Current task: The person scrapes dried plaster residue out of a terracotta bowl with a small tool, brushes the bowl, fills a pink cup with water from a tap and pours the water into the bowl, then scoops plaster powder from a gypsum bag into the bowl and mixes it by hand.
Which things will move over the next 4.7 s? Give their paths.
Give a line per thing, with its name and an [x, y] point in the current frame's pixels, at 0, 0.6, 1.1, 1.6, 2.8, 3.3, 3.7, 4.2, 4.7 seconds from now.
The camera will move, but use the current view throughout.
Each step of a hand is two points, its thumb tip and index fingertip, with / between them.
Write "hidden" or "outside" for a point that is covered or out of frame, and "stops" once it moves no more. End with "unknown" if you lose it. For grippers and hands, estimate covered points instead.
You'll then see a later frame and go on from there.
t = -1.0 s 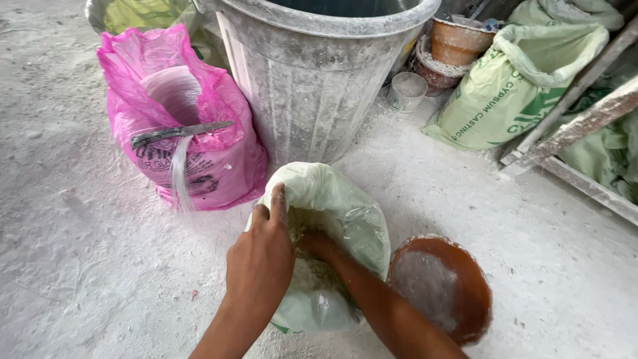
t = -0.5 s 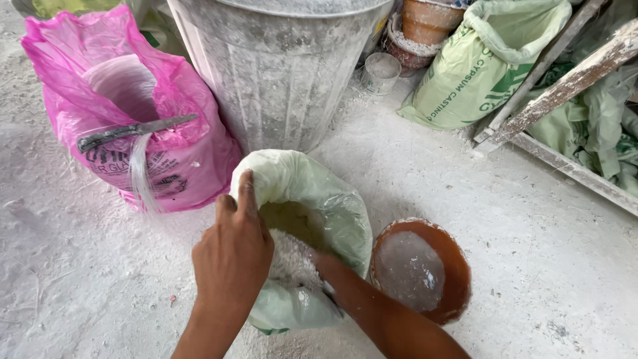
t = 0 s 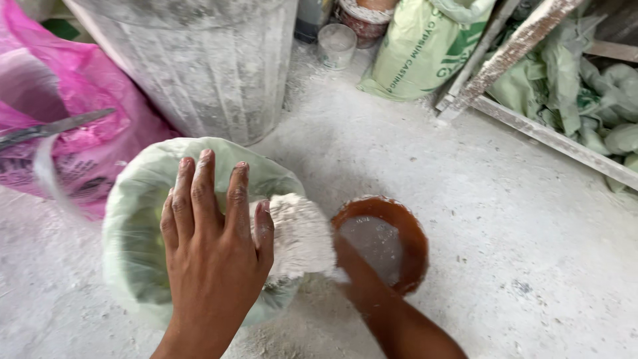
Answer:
light green plastic gypsum bag with rolled rim: [202, 229] [202, 229] [233, 229] [231, 233] [210, 233] [234, 231] [232, 236] [222, 237] [211, 238]
left hand: [262, 207]/[238, 169] [287, 218]/[267, 188] [168, 233]/[167, 183] [185, 228]/[181, 166] [263, 205]/[238, 171] [174, 221]/[165, 170] [178, 228]/[175, 172] [184, 208]/[158, 167] [256, 211]/[236, 173]
right hand: [279, 231]/[259, 220] [374, 238]/[367, 228] [212, 224]/[210, 208] [210, 260]/[205, 247] [371, 235]/[361, 224] [204, 222]/[205, 200] [212, 257]/[213, 243] [212, 251]/[200, 244] [328, 228]/[313, 217]

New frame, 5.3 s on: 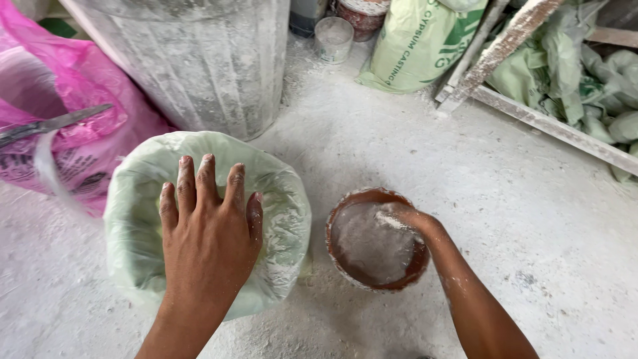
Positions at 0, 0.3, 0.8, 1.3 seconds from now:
left hand: [255, 199]/[232, 165] [216, 201]/[193, 175] [215, 208]/[195, 179] [242, 205]/[227, 173]
right hand: [382, 217]/[375, 215] [211, 233]/[210, 213] [202, 241]/[195, 237] [289, 222]/[272, 218]

